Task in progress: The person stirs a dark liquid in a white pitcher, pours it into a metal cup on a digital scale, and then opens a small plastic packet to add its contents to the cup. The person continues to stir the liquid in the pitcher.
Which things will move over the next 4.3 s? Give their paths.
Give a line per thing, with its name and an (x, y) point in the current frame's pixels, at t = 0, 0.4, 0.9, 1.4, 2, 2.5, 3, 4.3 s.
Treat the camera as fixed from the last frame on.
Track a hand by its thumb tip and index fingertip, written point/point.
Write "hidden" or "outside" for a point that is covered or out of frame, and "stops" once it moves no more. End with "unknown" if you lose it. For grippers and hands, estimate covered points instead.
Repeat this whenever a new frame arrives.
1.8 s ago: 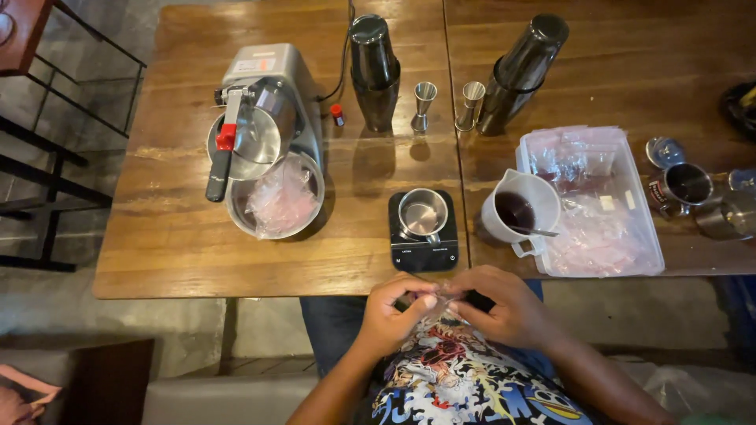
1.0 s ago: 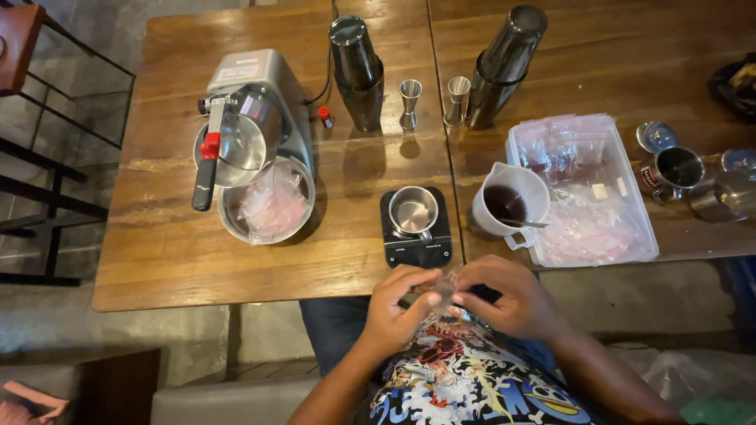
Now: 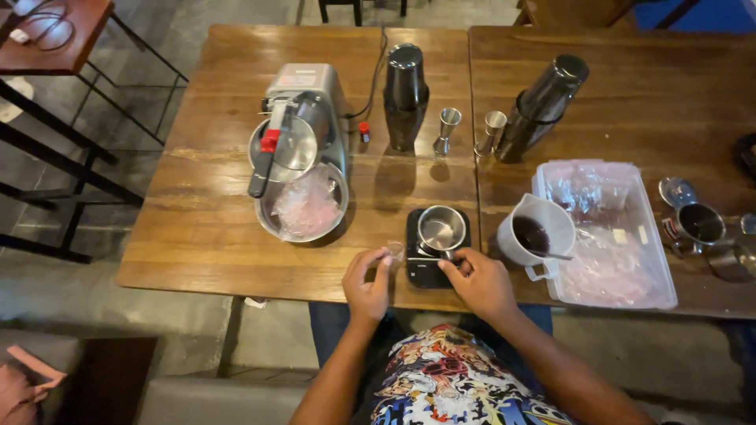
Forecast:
small clear zip bag: (393, 253) (392, 248) (392, 251) (394, 254) (393, 254) (393, 254) (392, 259) (393, 282)
small steel cup with handle: (441, 229) (437, 220) (418, 223) (413, 227) (411, 227) (408, 229) (403, 234) (443, 238)
left hand: (387, 257)/(384, 251) (390, 254)/(384, 250) (390, 255)/(384, 250) (393, 256)/(387, 253) (393, 255)/(387, 253) (394, 255)/(387, 253) (394, 255)/(387, 254) (398, 284)/(390, 271)
right hand: (444, 265)/(453, 261) (442, 252)/(444, 249) (436, 246)/(442, 248) (431, 252)/(435, 251) (425, 255)/(430, 255) (425, 259)/(429, 259) (421, 262)/(426, 262) (451, 269)/(454, 273)

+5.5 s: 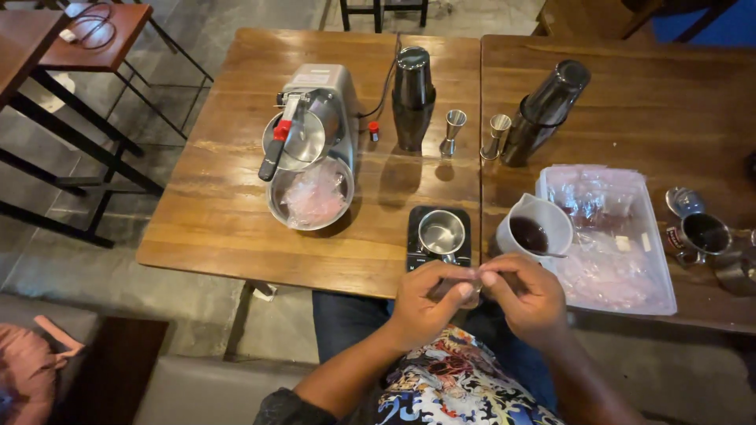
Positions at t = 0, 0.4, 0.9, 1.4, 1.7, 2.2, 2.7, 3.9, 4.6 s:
right hand: (487, 276)/(483, 274) (475, 285)/(471, 273) (471, 290)/(471, 285) (477, 277)/(478, 278) (475, 274)/(480, 274) (479, 276)/(483, 277) (487, 289)/(487, 289) (480, 291)/(480, 292) (481, 284)/(489, 287)

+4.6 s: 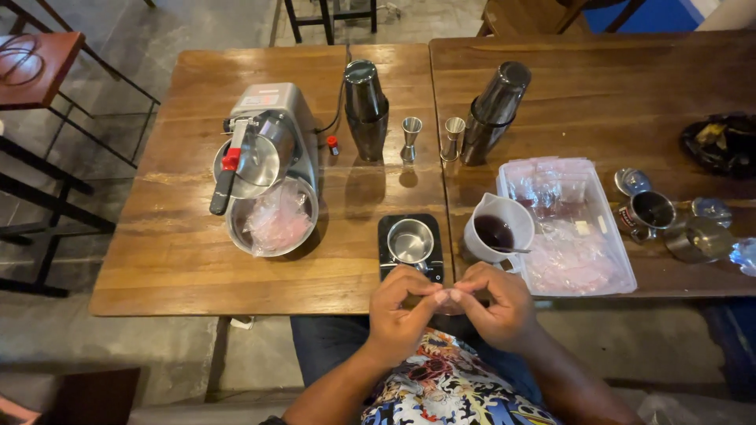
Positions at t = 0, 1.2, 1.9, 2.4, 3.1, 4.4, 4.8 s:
small clear zip bag: (449, 299) (439, 281) (442, 281) (462, 291) (579, 222) (547, 181) hidden
left hand: (444, 293)/(440, 292) (423, 263)/(427, 257) (429, 269)/(433, 263) (458, 289)/(456, 286) (348, 258)/(346, 251) (356, 257)/(357, 254) (360, 254)/(358, 253)
right hand: (451, 293)/(459, 295) (463, 289)/(481, 291) (449, 295)/(470, 242) (461, 286)/(464, 287) (599, 216)/(598, 216) (551, 171)/(559, 162) (550, 227)/(547, 226)

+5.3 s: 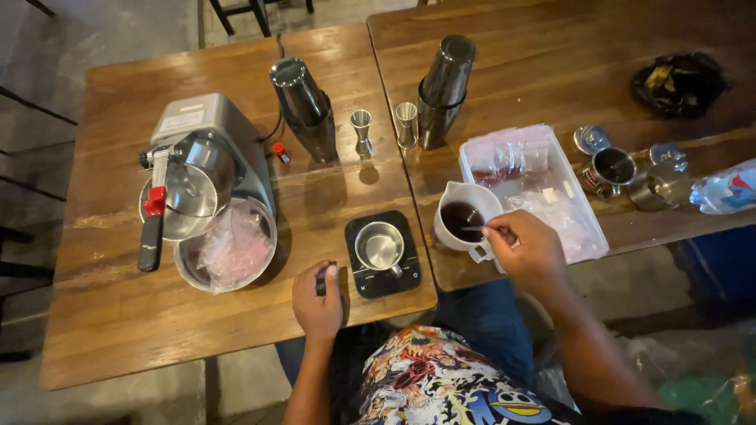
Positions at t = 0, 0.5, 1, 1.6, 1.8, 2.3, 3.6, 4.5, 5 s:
metal spoon: (478, 229) (461, 218) (464, 214) (469, 217) (460, 220) (461, 223) (464, 218) (469, 219) (470, 228)
left hand: (332, 267)/(327, 264) (329, 270)/(329, 265) (326, 272)/(328, 267) (330, 271)/(328, 267) (330, 271)/(330, 266) (355, 277)/(336, 261) (394, 297)/(338, 238) stops
right hand: (486, 232)/(488, 227) (473, 214)/(461, 215) (466, 203)/(465, 210) (470, 204)/(467, 213) (464, 211)/(456, 215) (463, 222)/(458, 220) (475, 216)/(463, 219) (481, 217)/(471, 221) (476, 227)/(472, 226)

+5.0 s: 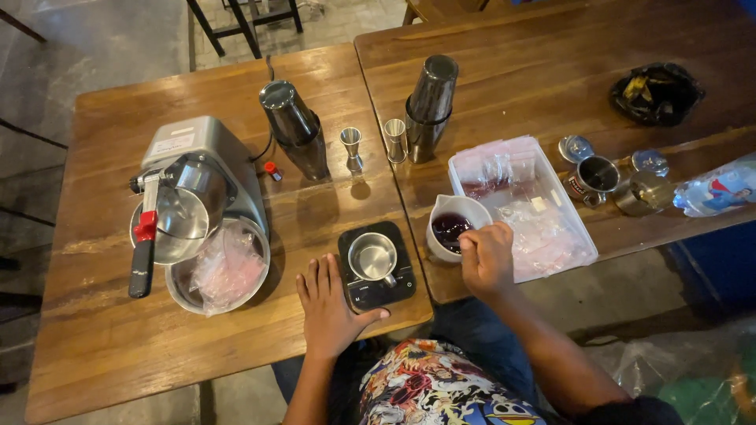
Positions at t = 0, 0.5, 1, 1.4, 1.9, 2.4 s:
metal spoon: (461, 241) (465, 258) (468, 256) (459, 263) (456, 259) (449, 258)
white plastic pitcher: (457, 228) (459, 245) (455, 251) stops
right hand: (467, 240)/(462, 239) (472, 257)/(469, 259) (473, 249)/(473, 251) (458, 252)/(458, 255) (456, 250)/(457, 256) (455, 254)/(460, 269)

